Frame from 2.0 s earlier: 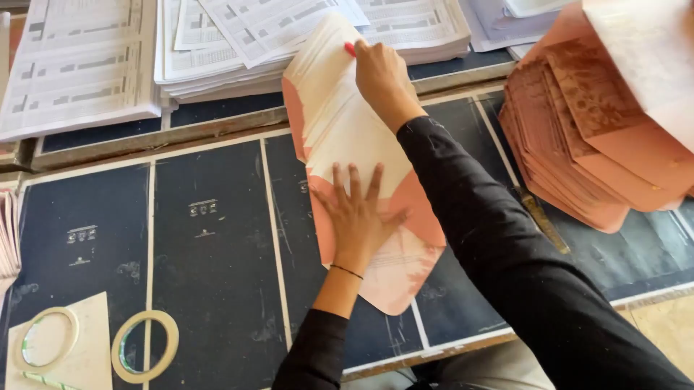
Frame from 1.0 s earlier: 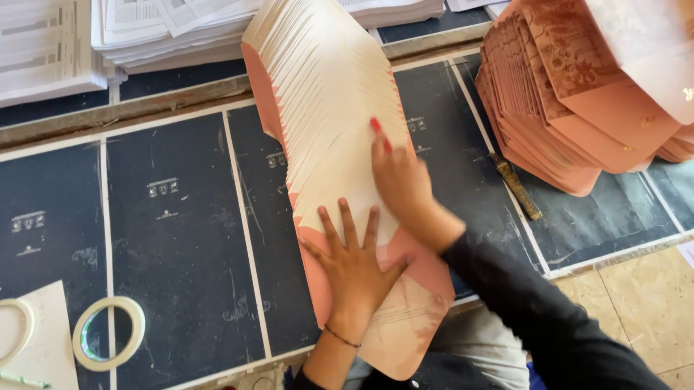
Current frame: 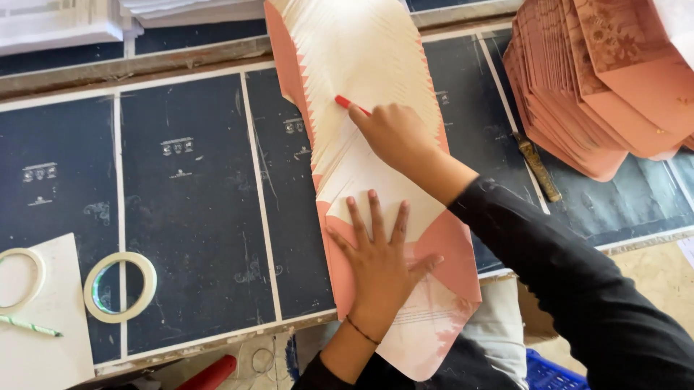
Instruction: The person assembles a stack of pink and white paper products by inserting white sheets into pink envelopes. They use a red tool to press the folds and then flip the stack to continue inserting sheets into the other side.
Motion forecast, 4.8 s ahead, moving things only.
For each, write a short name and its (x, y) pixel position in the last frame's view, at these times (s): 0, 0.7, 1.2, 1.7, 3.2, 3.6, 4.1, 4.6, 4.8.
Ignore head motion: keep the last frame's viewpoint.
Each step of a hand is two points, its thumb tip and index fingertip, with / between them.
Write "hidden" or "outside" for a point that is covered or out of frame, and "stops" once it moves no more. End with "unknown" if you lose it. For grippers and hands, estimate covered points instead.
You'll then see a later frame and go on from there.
fanned stack of pink and white envelopes: (374, 173) (382, 186) (394, 193) stops
red stick tool: (361, 112) (399, 153) (522, 187) (510, 192) stops
left hand: (445, 257)/(405, 199) (461, 284)/(422, 223) (464, 285)/(428, 224) (454, 277)/(421, 222) (457, 288)/(422, 230) (456, 288)/(421, 230) (456, 293)/(422, 234) (456, 297)/(424, 240) (457, 297)/(424, 240)
right hand: (385, 125)/(343, 96) (424, 180)/(402, 146) (527, 203)/(527, 181) (475, 207)/(472, 197) (485, 207)/(479, 204) (471, 217)/(470, 208) (464, 219)/(463, 201) (471, 216)/(468, 206) (470, 209)/(471, 193)

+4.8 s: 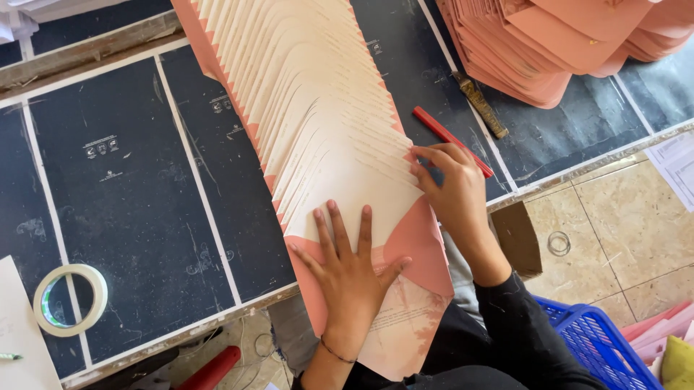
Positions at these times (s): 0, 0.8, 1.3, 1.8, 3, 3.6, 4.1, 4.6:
fanned stack of pink and white envelopes: (338, 163) (337, 168) (337, 169) (340, 165) (340, 170) (342, 167) (342, 176) (345, 183)
left hand: (414, 257)/(367, 206) (415, 260)/(369, 208) (415, 263)/(374, 209) (399, 251)/(371, 190) (409, 259)/(374, 198) (411, 259)/(376, 201) (410, 263)/(378, 206) (411, 275)/(381, 219)
right hand: (414, 166)/(413, 150) (401, 173)/(400, 149) (405, 178)/(402, 154) (408, 161)/(417, 143) (404, 173)/(402, 144) (409, 152)/(410, 142) (398, 162)/(398, 131) (404, 160)/(406, 139)

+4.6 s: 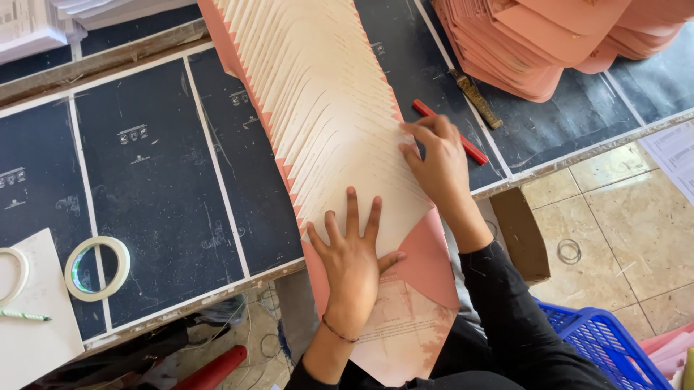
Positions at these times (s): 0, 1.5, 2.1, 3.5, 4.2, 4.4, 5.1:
fanned stack of pink and white envelopes: (347, 168) (341, 159) (344, 159) (346, 158) (344, 154) (343, 163) (350, 160)
red stick tool: (454, 135) (454, 135) (324, 85) (307, 45) (366, 84) (372, 160) (457, 134)
left hand: (408, 255)/(379, 201) (406, 251)/(372, 196) (388, 250)/(372, 199) (399, 236)/(373, 175) (393, 237)/(372, 177) (391, 236)/(366, 176) (394, 239)/(361, 177)
right hand: (402, 149)/(404, 130) (390, 123)/(390, 121) (329, 84)/(325, 82) (316, 47)/(322, 53) (380, 100)/(379, 96) (394, 185)/(387, 179) (468, 114)/(475, 109)

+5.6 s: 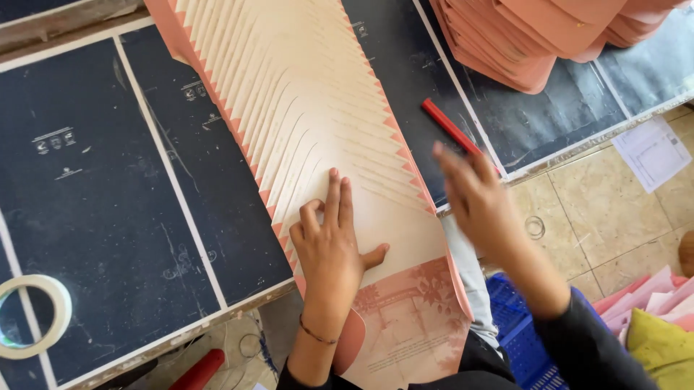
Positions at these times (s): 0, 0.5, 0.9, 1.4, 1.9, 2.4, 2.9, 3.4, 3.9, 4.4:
worn brass-coloured cutter knife: (439, 140) (405, 211) hidden hidden hidden hidden hidden hidden hidden hidden
bunch of white tape backing strips: hidden hidden (387, 147) (361, 42) (352, 193) (417, 211) (390, 207) (368, 117) (322, 56) hidden
left hand: (387, 244)/(342, 180) (385, 242)/(342, 176) (387, 245)/(342, 175) (384, 247)/(341, 179) (383, 248)/(340, 174) (382, 241)/(341, 176) (362, 233)/(341, 178) (347, 220)/(337, 105) (350, 220)/(329, 111) (354, 221)/(331, 108)
right hand: (450, 181)/(438, 148) (412, 226)/(411, 201) (384, 159)/(388, 136) (390, 26)/(384, 5) (376, 197)/(368, 175) (444, 228)/(436, 197) (418, 213)/(411, 191) (395, 124)/(393, 104) (338, 61)/(342, 41) outside

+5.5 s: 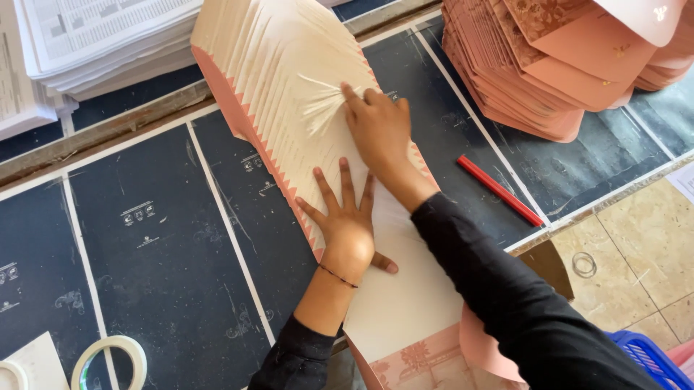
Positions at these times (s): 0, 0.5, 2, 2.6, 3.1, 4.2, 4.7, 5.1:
bunch of white tape backing strips: (325, 104) (338, 68) (346, 48) (295, 66) outside hidden (254, 104) (231, 93)
right hand: (345, 104)/(344, 88) (365, 67)/(360, 46) (374, 51)/(366, 28) (313, 70)/(317, 58) outside unknown

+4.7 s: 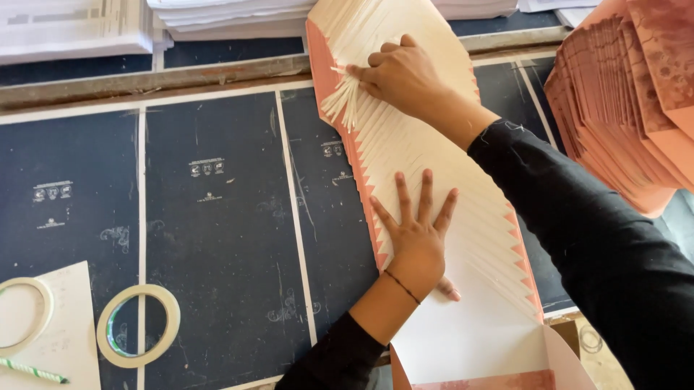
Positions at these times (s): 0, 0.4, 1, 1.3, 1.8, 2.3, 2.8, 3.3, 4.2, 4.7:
fanned stack of pink and white envelopes: (436, 200) (436, 200) (436, 200) (436, 200) (436, 200) (436, 200) (436, 200) (436, 200) (432, 253) (425, 231)
worn brass-coloured cutter knife: hidden hidden hidden hidden hidden hidden hidden hidden (636, 353) (663, 335)
bunch of white tape backing strips: (344, 95) (329, 78) (385, 220) (354, 157) (436, 169) (369, 205) (469, 251) (395, 299) (622, 355) hidden
left hand: (459, 303)/(456, 190) (459, 304)/(457, 191) (457, 269)/(446, 243) (448, 281)/(444, 244) (436, 316)/(449, 290) (450, 326)/(446, 328) (473, 352)/(460, 349) outside/(465, 337) (522, 353)/(470, 339) (476, 354)/(470, 318)
right hand: (362, 85)/(350, 70) (358, 61)/(348, 45) (411, 199)/(388, 188) (385, 139)/(369, 122) (462, 160)/(456, 161) (397, 193)/(383, 173) (484, 236)/(461, 226) (423, 281)/(395, 272) (621, 338)/(619, 362) (642, 317)/(643, 332)

